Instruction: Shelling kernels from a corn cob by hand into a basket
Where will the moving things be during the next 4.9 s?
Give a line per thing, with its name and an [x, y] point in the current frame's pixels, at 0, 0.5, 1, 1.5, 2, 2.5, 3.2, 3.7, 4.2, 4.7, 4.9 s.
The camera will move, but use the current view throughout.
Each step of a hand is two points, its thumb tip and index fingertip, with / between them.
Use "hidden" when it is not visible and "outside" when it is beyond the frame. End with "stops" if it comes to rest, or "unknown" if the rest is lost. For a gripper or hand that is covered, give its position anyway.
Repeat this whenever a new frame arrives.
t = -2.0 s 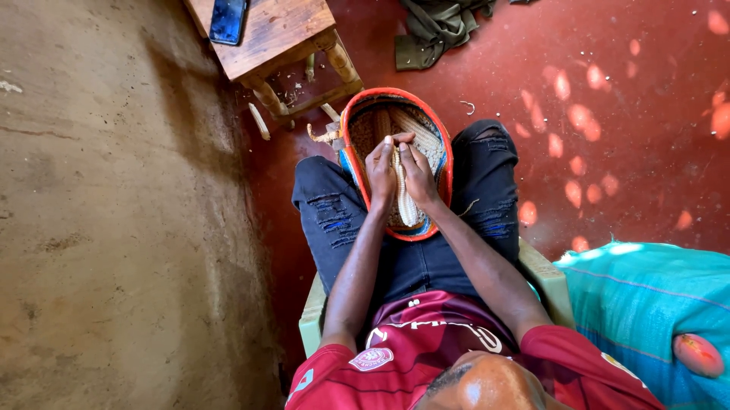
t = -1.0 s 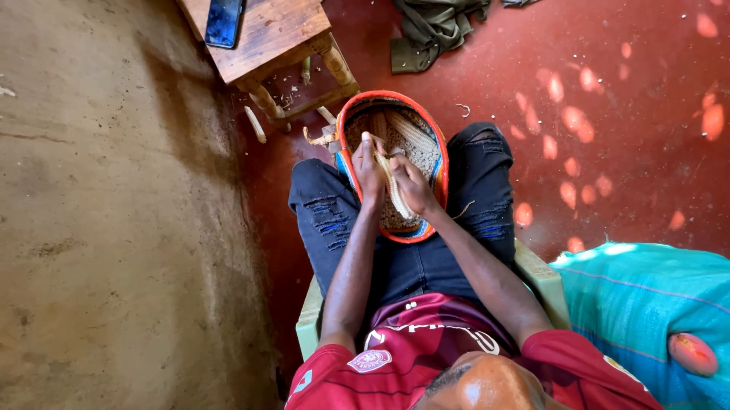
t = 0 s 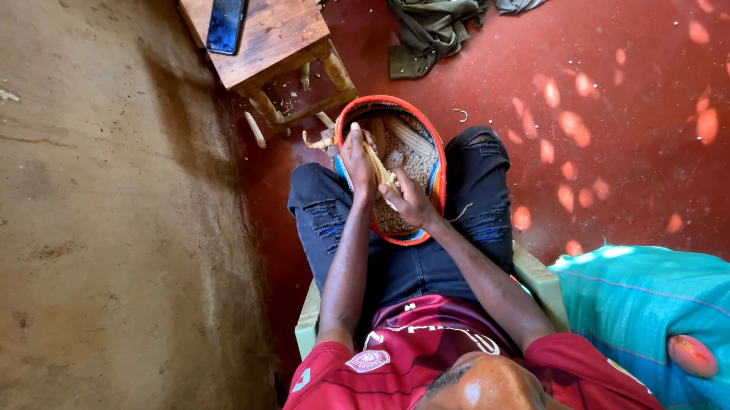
thin, mostly shelled corn cob: [381, 172] [382, 170] [383, 171] [380, 162] [376, 156] [378, 162] [377, 163] [380, 171] [385, 177] [390, 182] [391, 184]
left hand: [352, 125]/[370, 142] [347, 122]/[366, 139] [345, 119]/[365, 137] [347, 114]/[359, 124] [352, 117]/[367, 124] [348, 125]/[365, 133] [352, 127]/[369, 135] [355, 133]/[378, 148] [373, 130]/[399, 151] [371, 138]/[387, 143] [372, 140]/[388, 150]
right hand: [379, 182]/[385, 165] [382, 189]/[384, 169] [403, 167]/[398, 187] [386, 179]/[391, 169] [384, 175]/[386, 156] [394, 170]/[388, 174] [383, 163]/[386, 172] [388, 164]/[381, 164] [387, 162]/[378, 168] [384, 145]/[381, 163] [393, 152]/[388, 168]

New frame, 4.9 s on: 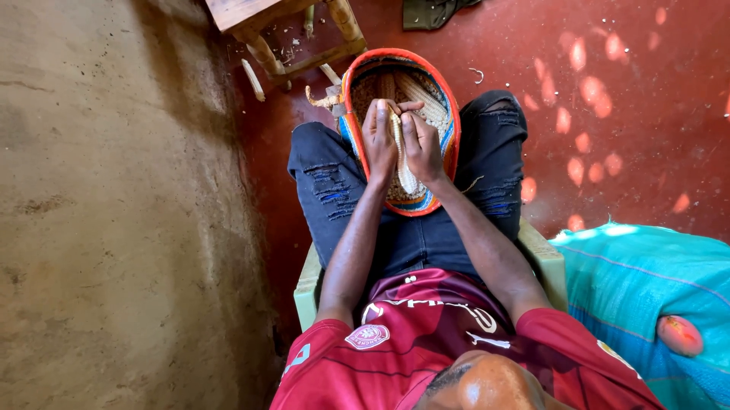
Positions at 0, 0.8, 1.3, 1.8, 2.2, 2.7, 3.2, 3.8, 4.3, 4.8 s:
thin, mostly shelled corn cob: [403, 153] [404, 154] [402, 147] [395, 132] [393, 132] [395, 141] [385, 142] [417, 107] [557, 109] hidden
left hand: [385, 102]/[401, 113] [380, 97]/[400, 108] [383, 91]/[390, 109] [380, 95]/[385, 109] [368, 101]/[387, 126] [379, 106]/[394, 132] [358, 103]/[371, 138] [369, 105]/[372, 91] [402, 133]/[386, 120] [395, 146]/[397, 136]
right hand: [408, 116]/[399, 134] [402, 111]/[390, 116] [401, 113]/[392, 134] [398, 109]/[389, 126] [398, 111]/[391, 136] [395, 119]/[387, 124] [393, 122]/[393, 147] [444, 132]/[437, 123] [559, 96]/[556, 102] unknown

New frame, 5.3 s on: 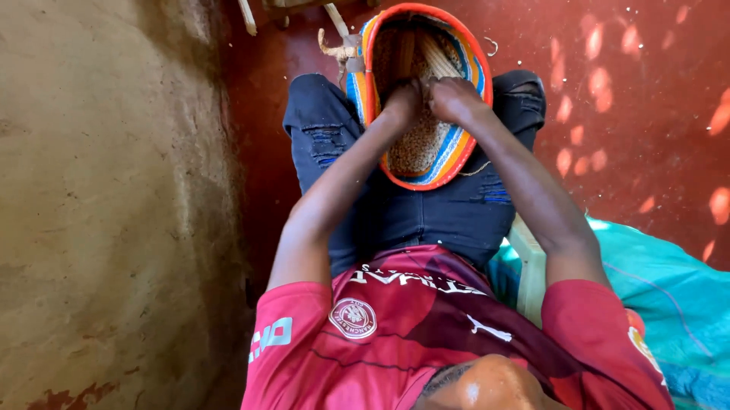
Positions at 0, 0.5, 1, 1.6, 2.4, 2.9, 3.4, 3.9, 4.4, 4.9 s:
full white corn cob: [424, 91] [417, 85] [418, 125] [425, 133] [414, 132] [427, 126] [427, 128] [422, 127] [431, 144] [434, 141]
left hand: [417, 101]/[411, 89] [430, 80]/[417, 65] [424, 100]/[424, 86] [413, 105]/[429, 91] [422, 98]/[420, 88] [418, 114]/[429, 79] [417, 108]/[425, 80] [422, 101]/[420, 82] [427, 104]/[449, 84] [425, 109]/[443, 87]
right hand: [425, 98]/[429, 88] [420, 87]/[425, 76] [405, 149]/[408, 144] [415, 152]/[415, 147] [402, 146]/[407, 144] [414, 142]/[424, 134] [412, 146]/[417, 139] [405, 143]/[413, 135] [422, 118]/[413, 107] [417, 119]/[418, 110]

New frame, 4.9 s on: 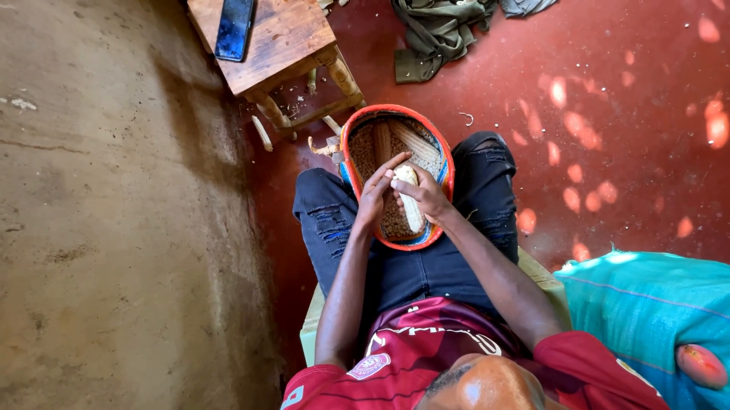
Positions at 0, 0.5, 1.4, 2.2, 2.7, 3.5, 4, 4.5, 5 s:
full white corn cob: [409, 198] [415, 194] [403, 198] [396, 183] [393, 185] [398, 190] [400, 188] [393, 190] [395, 184]
left hand: [392, 174]/[404, 155] [387, 169]/[393, 154] [404, 180]/[411, 171] [391, 164]/[391, 152] [386, 165]/[379, 155] [386, 171]/[389, 152] stops
right hand: [391, 184]/[392, 176] [392, 182]/[395, 171] [404, 155]/[395, 151] [392, 203]/[398, 180] [397, 203]/[403, 168] [391, 191]/[397, 173] [394, 188]/[395, 176] [387, 197]/[396, 172] [391, 194]/[401, 165]

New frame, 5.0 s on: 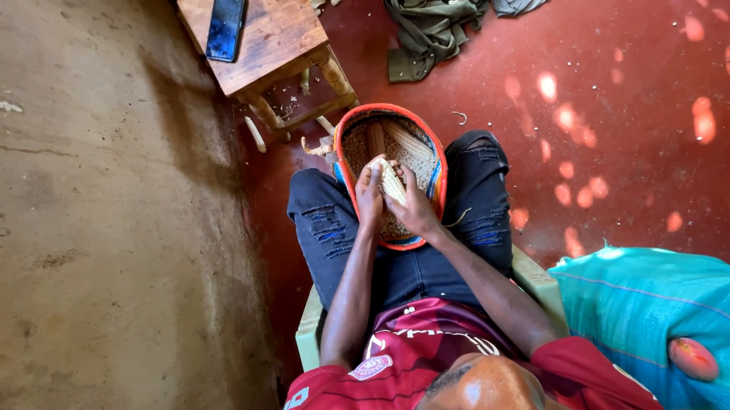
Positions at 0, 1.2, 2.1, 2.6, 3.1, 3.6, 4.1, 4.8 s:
full white corn cob: [390, 184] [389, 190] [392, 188] [405, 205] [402, 194] [405, 195] stops
left hand: [379, 167]/[380, 156] [380, 167]/[380, 158] [386, 171]/[381, 158] [391, 173]/[411, 168] [387, 174]/[395, 157] [387, 173]/[392, 159] [386, 172]/[391, 160] [389, 175]/[397, 166]
right hand: [387, 194]/[396, 165] [384, 196]/[391, 177] [384, 194]/[391, 179] [386, 198]/[387, 187] [390, 183]/[387, 169] [391, 183]/[391, 165] [391, 183]/[395, 168] [389, 176]/[393, 172]

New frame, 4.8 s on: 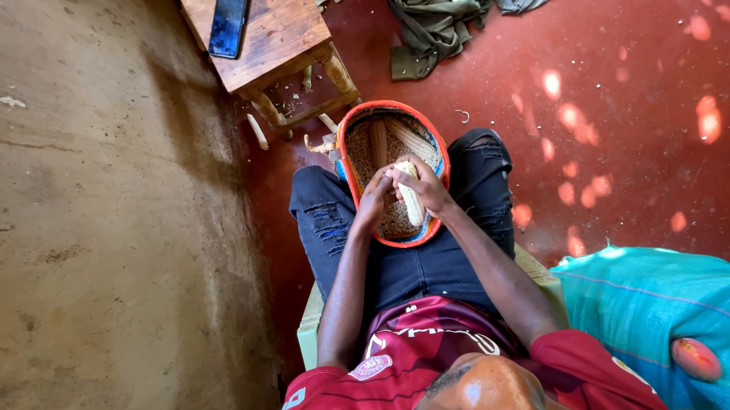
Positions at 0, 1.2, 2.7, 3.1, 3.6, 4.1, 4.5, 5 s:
full white corn cob: [409, 192] [388, 188] [396, 177] [390, 180] [395, 179] [391, 184] [387, 181] [385, 180]
left hand: [390, 173]/[398, 165] [389, 169]/[386, 159] [388, 174]/[383, 147] [386, 169]/[379, 153] [388, 174]/[386, 154] [388, 173]/[386, 156] [387, 169]/[382, 151] [385, 167]/[376, 151]
right hand: [390, 174]/[394, 170] [395, 182]/[393, 175] [398, 203]/[409, 165] [393, 201]/[403, 160] [389, 201]/[393, 174] [387, 207]/[393, 182] [385, 201]/[393, 176] [384, 200]/[393, 171]

